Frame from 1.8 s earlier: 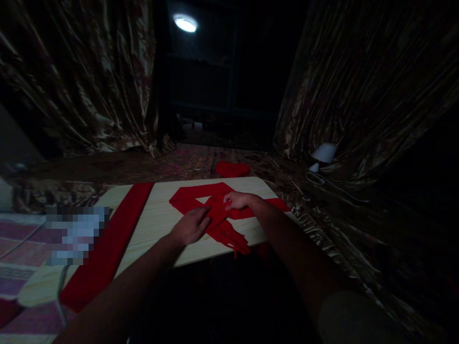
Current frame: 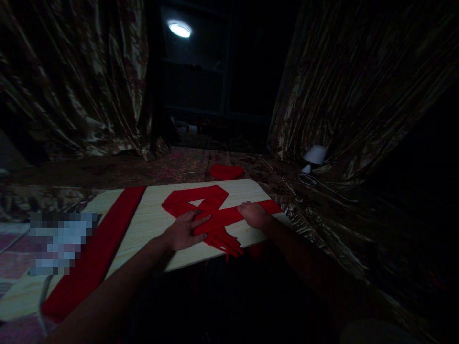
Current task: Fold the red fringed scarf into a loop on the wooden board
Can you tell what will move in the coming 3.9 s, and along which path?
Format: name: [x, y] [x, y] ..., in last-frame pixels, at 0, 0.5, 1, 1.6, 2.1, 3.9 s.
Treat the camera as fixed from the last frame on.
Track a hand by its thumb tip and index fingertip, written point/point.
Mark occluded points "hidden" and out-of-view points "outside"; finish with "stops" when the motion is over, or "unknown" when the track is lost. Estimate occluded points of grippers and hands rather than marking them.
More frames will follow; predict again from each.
red fringed scarf: [209, 214] [209, 213] [212, 214] [210, 211] [208, 212] [210, 205]
left hand: [206, 235]/[210, 217] [205, 235]/[209, 217] [205, 235]/[209, 217] [203, 237]/[207, 215] [195, 244]/[206, 226] [207, 209]/[207, 219]
right hand: [245, 213]/[241, 213] [266, 205]/[262, 203] [273, 207]/[271, 205] [225, 225]/[216, 220] [219, 249]/[220, 240] [231, 220]/[231, 204]

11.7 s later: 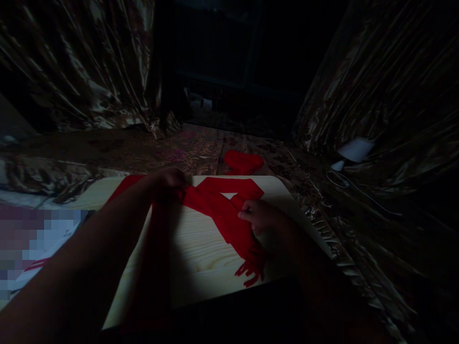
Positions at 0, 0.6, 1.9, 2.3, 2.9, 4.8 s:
red fringed scarf: [222, 208] [215, 206] [207, 187] [206, 187] [205, 190] [211, 213]
right hand: [236, 217]/[240, 216] [197, 187]/[199, 186] [186, 204]/[190, 198] [186, 204]/[188, 199] [183, 205]/[186, 200] [266, 193]/[263, 194]

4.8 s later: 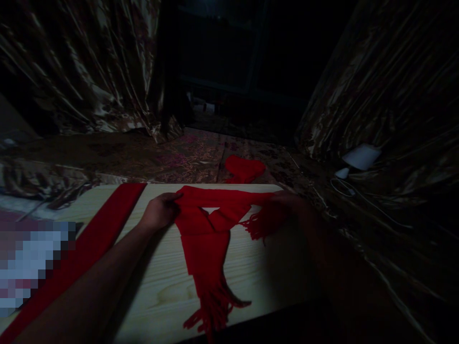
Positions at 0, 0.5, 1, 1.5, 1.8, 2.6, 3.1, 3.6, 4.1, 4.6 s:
red fringed scarf: [209, 226] [210, 227] [210, 226] [210, 226] [210, 226] [210, 226] [210, 226] [209, 225] [210, 225] [220, 220]
left hand: [178, 208]/[182, 196] [178, 206]/[182, 194] [178, 206]/[181, 194] [179, 205]/[181, 194] [187, 207]/[191, 192] [190, 210]/[192, 196] [190, 210]/[192, 196] [190, 210]/[191, 196] [192, 209]/[194, 200] [232, 195]/[240, 183]
right hand: [269, 205]/[266, 205] [273, 210]/[271, 209] [274, 200]/[276, 200] [289, 194]/[289, 193] [258, 209]/[257, 206] [249, 209]/[245, 197] [251, 203]/[242, 195] [249, 203]/[238, 197] [249, 203]/[238, 195] [244, 193]/[237, 187]

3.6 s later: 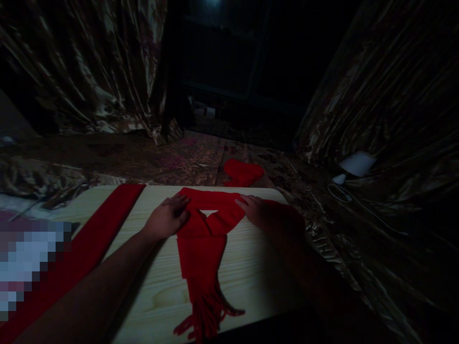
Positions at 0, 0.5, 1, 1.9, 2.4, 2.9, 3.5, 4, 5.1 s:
red fringed scarf: [207, 228] [207, 228] [218, 223] [219, 224] [220, 222] [217, 229] [206, 247] [206, 241] [212, 235]
left hand: [188, 212]/[189, 199] [190, 212]/[192, 202] [230, 198]/[238, 187] [224, 189]/[227, 190] [232, 191]/[237, 181] [195, 238]/[201, 226] [192, 251]/[202, 232] [198, 247]/[201, 226] [196, 245]/[201, 231]
right hand: [247, 207]/[236, 200] [246, 207]/[236, 198] [242, 197]/[235, 191] [239, 233]/[232, 227] [266, 249]/[272, 254] [249, 244]/[247, 240] [210, 253]/[204, 245] [194, 247]/[200, 223] [225, 229]/[226, 227]

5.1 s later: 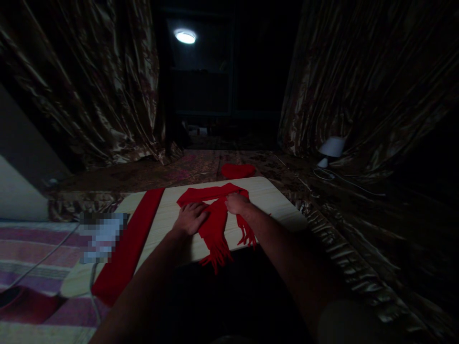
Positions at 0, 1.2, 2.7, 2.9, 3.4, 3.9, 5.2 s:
right hand: [226, 203]/[227, 204] [237, 192]/[241, 192] [237, 221]/[234, 223] [240, 226]/[235, 229] unknown

